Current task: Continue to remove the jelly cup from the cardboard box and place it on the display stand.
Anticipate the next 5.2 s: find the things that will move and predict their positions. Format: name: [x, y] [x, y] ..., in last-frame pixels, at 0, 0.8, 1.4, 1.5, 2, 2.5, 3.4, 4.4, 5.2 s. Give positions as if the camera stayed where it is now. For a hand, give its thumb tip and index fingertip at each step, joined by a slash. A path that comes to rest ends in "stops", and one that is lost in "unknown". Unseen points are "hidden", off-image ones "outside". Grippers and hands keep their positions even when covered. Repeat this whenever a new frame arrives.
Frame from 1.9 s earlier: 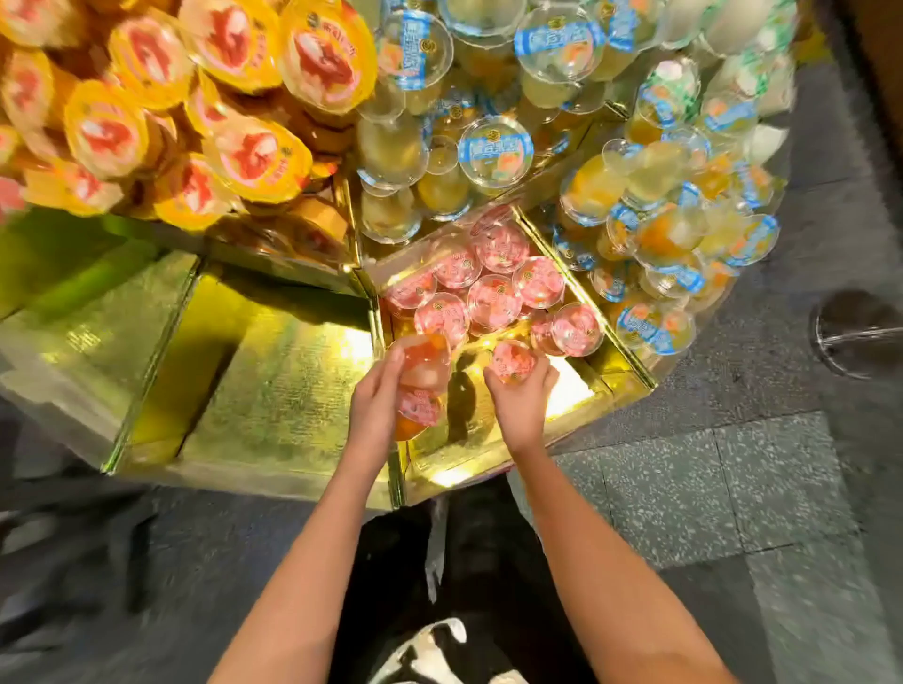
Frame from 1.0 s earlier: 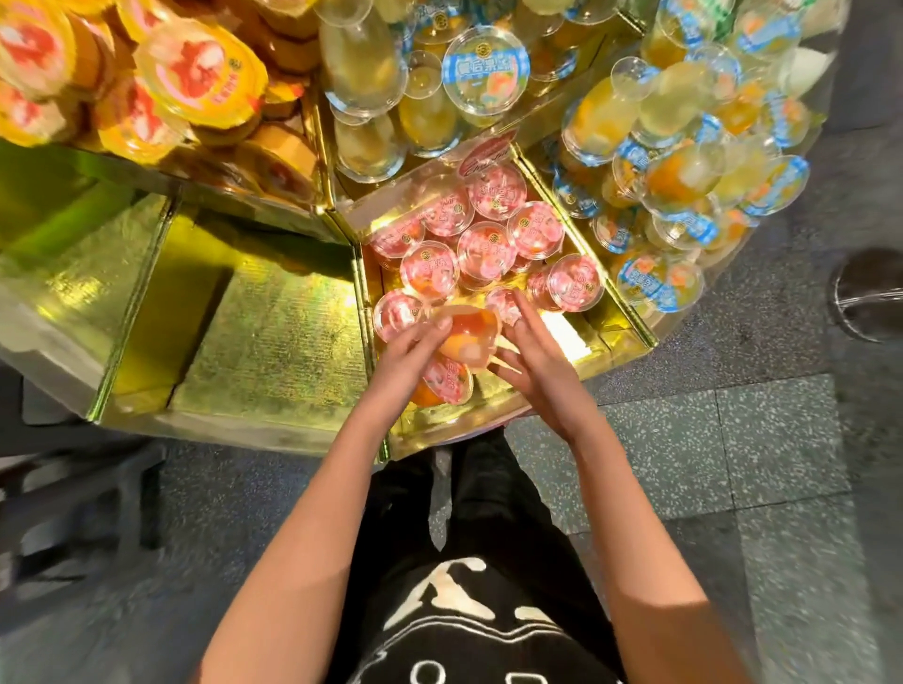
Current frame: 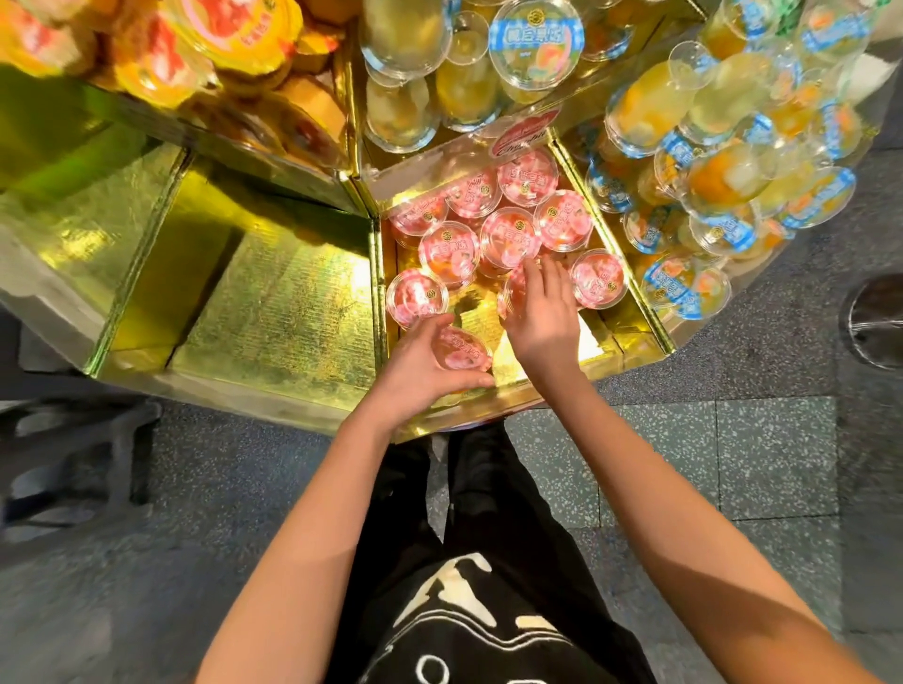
pink-lidded jelly cup: [460, 353] [489, 341] [474, 311] [476, 312] [475, 315] [475, 315] hidden hidden hidden
left hand: [500, 383]/[457, 315] [507, 363]/[472, 310] [486, 335]/[470, 300] [488, 335]/[475, 301] [460, 371]/[451, 330] [101, 434]/[40, 391] outside outside outside
right hand: [518, 309]/[533, 255] [588, 330]/[619, 282] [563, 331]/[578, 292] [556, 335]/[571, 295] [531, 340]/[553, 291] [193, 410]/[210, 350] outside outside outside

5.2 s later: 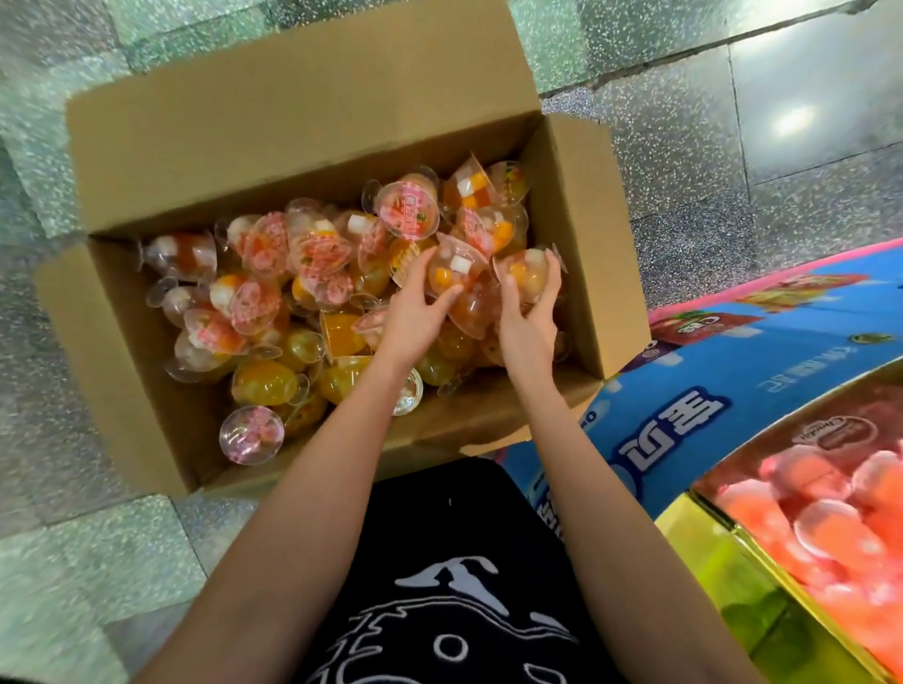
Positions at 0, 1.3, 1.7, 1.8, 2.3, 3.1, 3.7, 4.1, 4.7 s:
pink-lidded jelly cup: [528, 275] [523, 304] [524, 324] [524, 333] [594, 467] outside outside outside outside
pink-lidded jelly cup: [456, 267] [475, 285] [475, 301] [472, 309] [516, 397] outside outside outside outside
pink-lidded jelly cup: [476, 306] [482, 359] [496, 401] [502, 417] [533, 510] outside outside outside outside
left hand: [460, 285]/[437, 247] [479, 307]/[453, 268] [479, 318]/[453, 277] [475, 326]/[448, 281] [511, 420]/[476, 355] outside outside outside outside
right hand: [512, 271]/[551, 249] [510, 309]/[542, 295] [520, 335]/[548, 312] [519, 343]/[547, 317] [628, 484]/[638, 421] outside outside outside outside

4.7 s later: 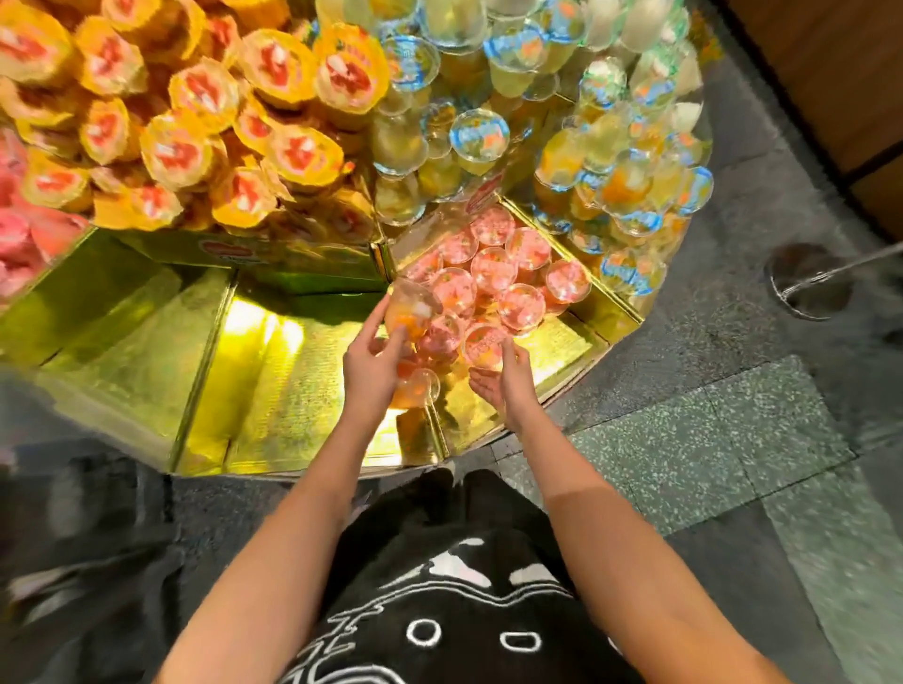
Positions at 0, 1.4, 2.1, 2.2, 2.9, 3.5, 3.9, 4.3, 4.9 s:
pink-lidded jelly cup: [485, 347] hidden [484, 325] stops
pink-lidded jelly cup: [411, 309] [475, 317] [594, 317] [584, 321] [566, 327] [613, 309] hidden hidden hidden
pink-lidded jelly cup: [413, 386] [473, 394] [501, 379] [508, 377] [531, 359] [574, 337] [634, 328] [603, 320] [597, 317]
left hand: [400, 320]/[387, 292] [477, 333]/[459, 299] [473, 317]/[482, 350] [477, 314]/[487, 343] [500, 309]/[512, 329] [540, 284]/[550, 297] [622, 301]/[626, 284] [612, 338]/[601, 302] [604, 323]/[557, 316]
right hand: [502, 337]/[498, 345] [499, 298]/[491, 276] [576, 333]/[606, 303] [568, 340]/[596, 310] [559, 337]/[584, 315] [606, 343]/[589, 323] [664, 335]/[656, 312] [693, 324]/[694, 297] [689, 340]/[681, 321]

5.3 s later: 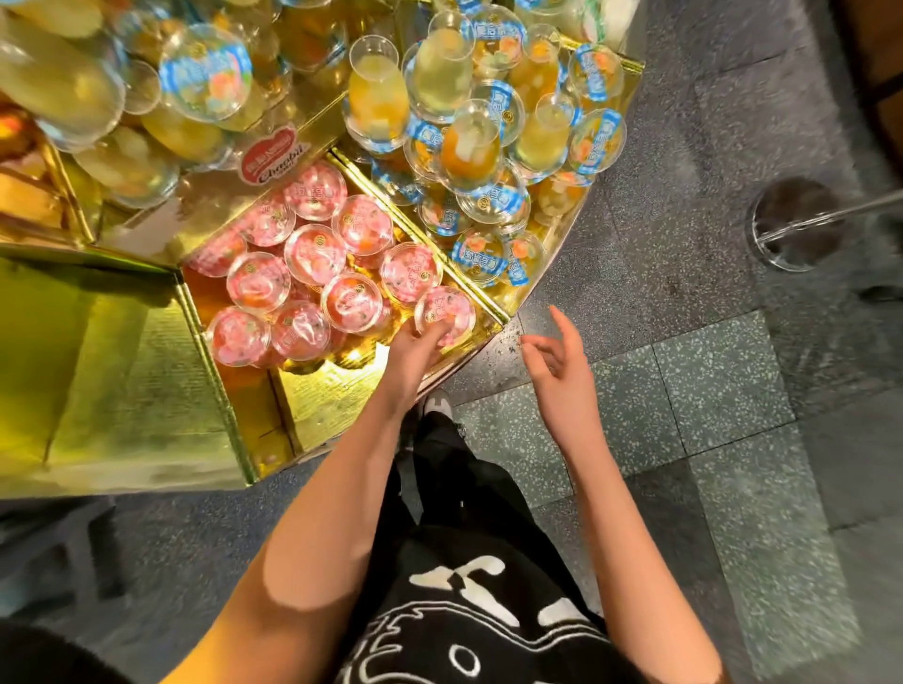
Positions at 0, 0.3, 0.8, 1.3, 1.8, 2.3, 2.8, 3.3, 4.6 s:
left hand: [455, 320]/[440, 321] [457, 316]/[407, 314] [413, 347]/[391, 327] outside outside outside outside outside outside
right hand: [525, 348]/[545, 310] [524, 344]/[550, 304] [481, 339]/[511, 309] [15, 438]/[35, 364] outside outside outside outside outside

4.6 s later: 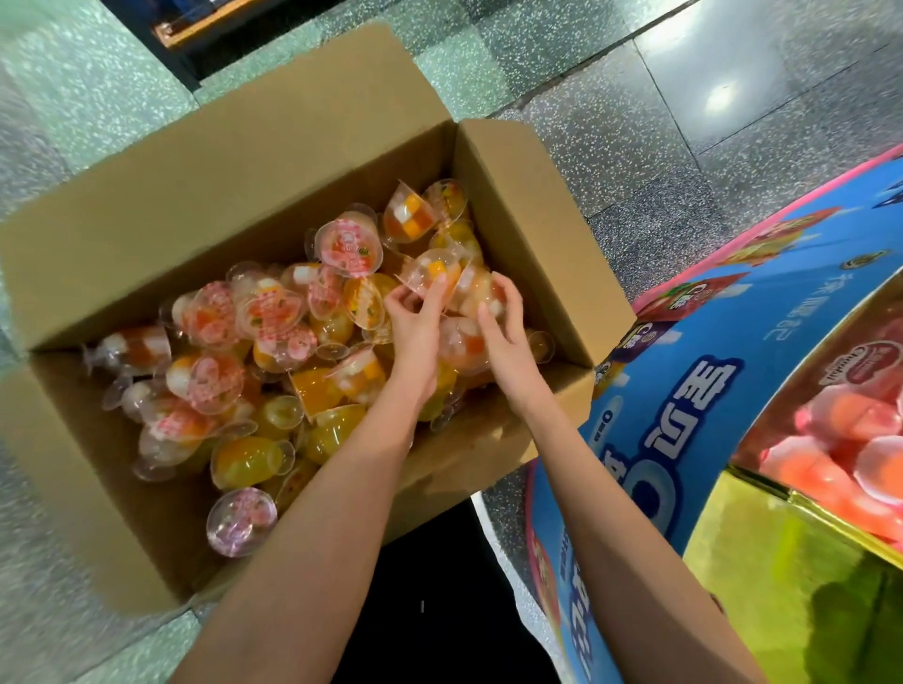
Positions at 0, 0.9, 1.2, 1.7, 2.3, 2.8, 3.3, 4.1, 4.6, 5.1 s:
pink-lidded jelly cup: [477, 292] [562, 638] outside outside outside outside outside outside outside outside
pink-lidded jelly cup: [432, 274] [467, 579] outside outside outside outside outside outside outside outside
pink-lidded jelly cup: [463, 343] outside outside outside outside outside outside outside outside outside
left hand: [446, 280]/[416, 286] [511, 648]/[479, 547] outside outside outside outside outside outside outside outside
right hand: [474, 308]/[487, 276] outside/[614, 677] outside outside outside outside outside outside outside outside

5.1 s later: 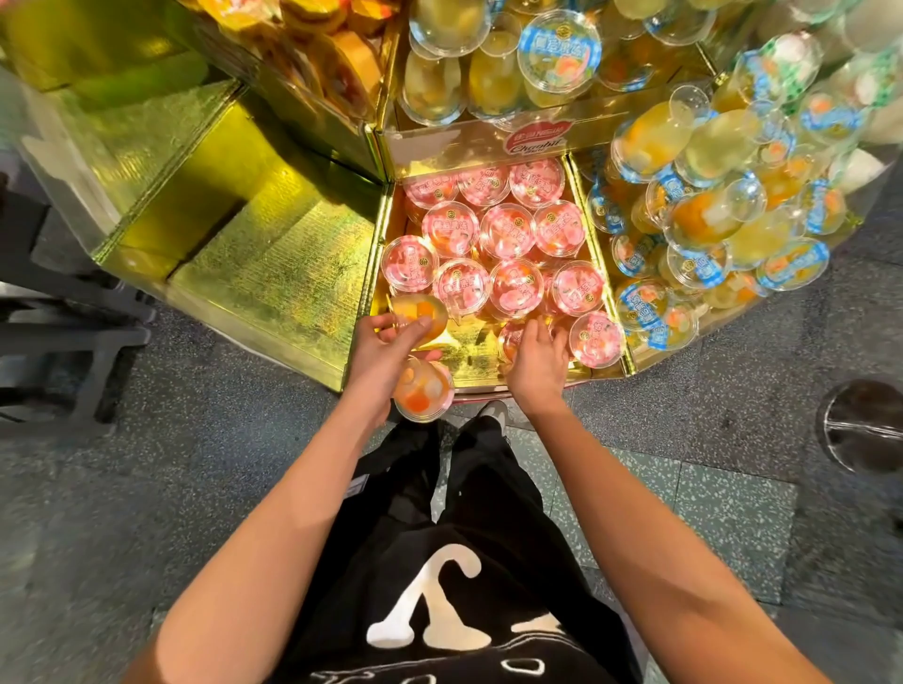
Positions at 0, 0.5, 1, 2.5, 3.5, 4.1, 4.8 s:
pink-lidded jelly cup: [418, 316] [485, 345] [534, 356] [530, 338] [539, 335] stops
pink-lidded jelly cup: [422, 389] [435, 390] [466, 382] [428, 344] [487, 358] [456, 343] [476, 340]
left hand: [430, 321]/[402, 316] [492, 372]/[491, 300] [519, 330]/[522, 301] [424, 268]/[433, 283] [486, 329]/[484, 330] [455, 339]/[439, 325] [459, 352]/[451, 337]
right hand: [508, 365]/[526, 330] [489, 377]/[485, 308] [507, 371]/[543, 310] [505, 363]/[545, 319] [468, 374]/[507, 310] [443, 359]/[475, 312] [521, 365]/[539, 337]

